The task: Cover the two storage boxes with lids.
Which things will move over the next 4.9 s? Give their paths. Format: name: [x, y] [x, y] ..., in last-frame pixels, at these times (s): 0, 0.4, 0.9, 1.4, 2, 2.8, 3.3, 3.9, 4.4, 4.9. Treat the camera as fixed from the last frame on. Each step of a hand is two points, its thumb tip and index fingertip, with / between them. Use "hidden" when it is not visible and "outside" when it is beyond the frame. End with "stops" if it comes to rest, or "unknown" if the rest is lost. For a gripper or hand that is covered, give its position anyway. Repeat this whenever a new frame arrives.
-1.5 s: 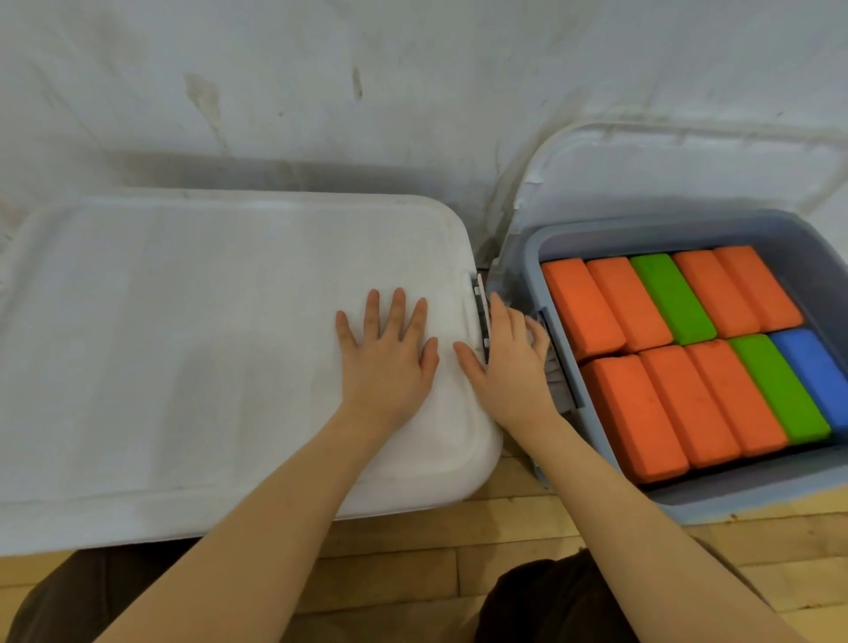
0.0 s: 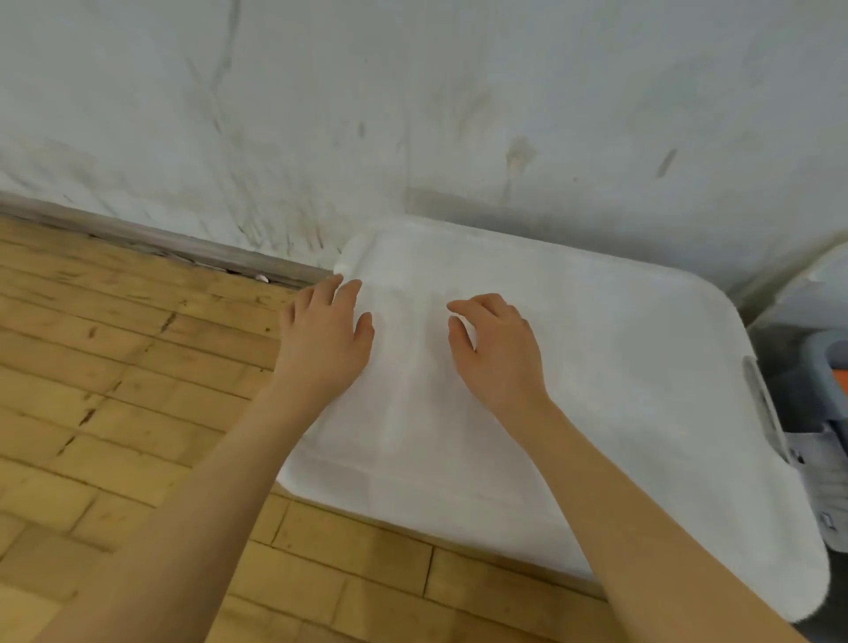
white plastic box lid: [819, 298] [819, 298] [819, 298] [819, 298] [819, 298] outside outside outside outside outside
gray plastic box latch: hidden hidden [321, 290] [301, 321] hidden hidden hidden hidden hidden hidden
left hand: [364, 312]/[355, 275] [345, 318]/[328, 278] [328, 313]/[313, 281] [397, 301]/[397, 278] outside outside outside outside outside outside
right hand: [457, 320]/[451, 305] [388, 331]/[392, 300] [386, 331]/[393, 303] [499, 309]/[495, 284] outside outside outside outside outside outside

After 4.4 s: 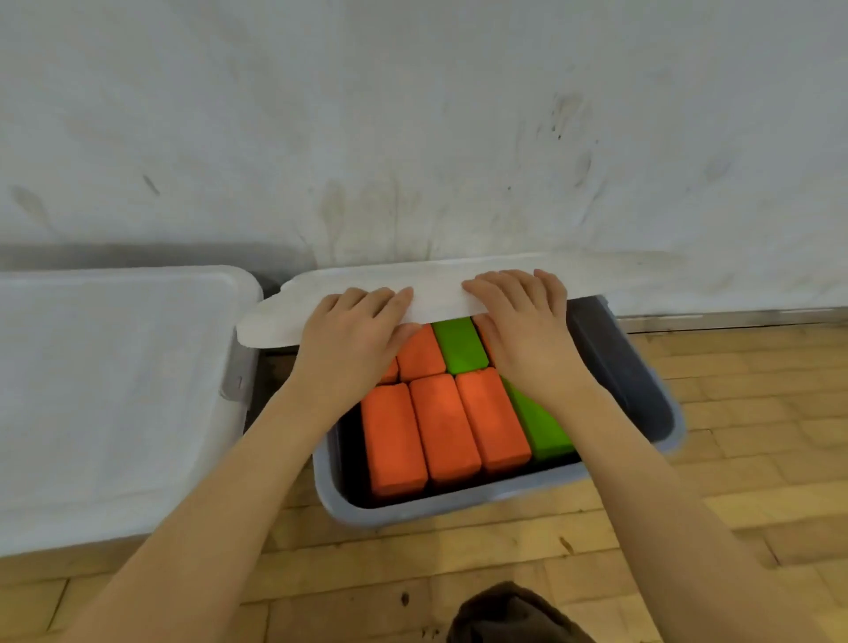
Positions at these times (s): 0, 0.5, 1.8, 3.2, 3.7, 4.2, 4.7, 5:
white plastic box lid: [437, 292] [461, 329] [480, 379] stops
left hand: [412, 321]/[399, 295] [446, 425]/[437, 389] [358, 413]/[348, 384] [338, 394]/[300, 360] [332, 389]/[312, 352] [445, 366]/[434, 334] [598, 341]/[586, 312] [616, 346]/[587, 318]
right hand: [485, 309]/[471, 282] [508, 410]/[491, 375] [421, 401]/[415, 379] [366, 383]/[372, 349] [378, 374]/[373, 352] [510, 352]/[504, 334] [630, 333]/[636, 315] [620, 335]/[619, 325]

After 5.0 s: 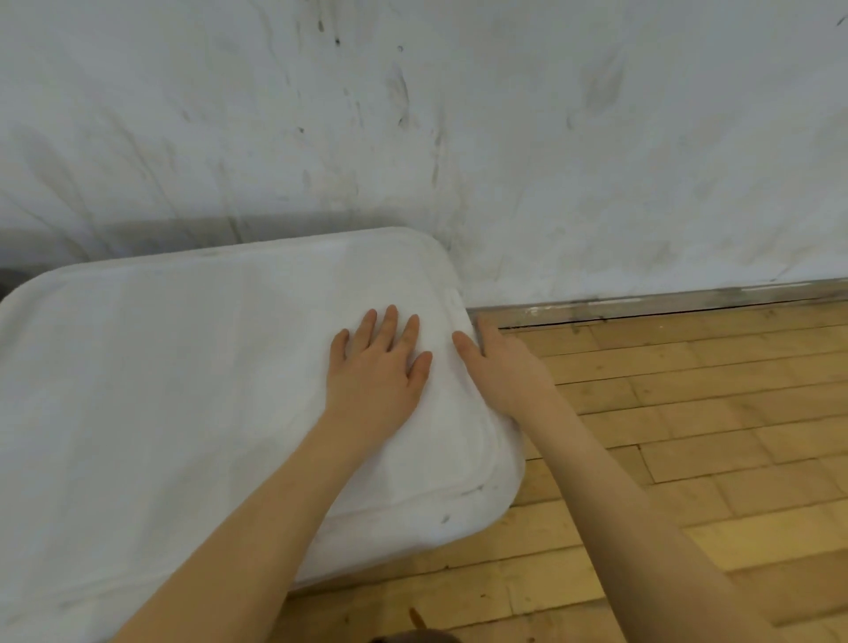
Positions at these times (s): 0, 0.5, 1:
left hand: [428, 351]/[413, 310] [421, 361]/[412, 313] [408, 353]/[405, 313]

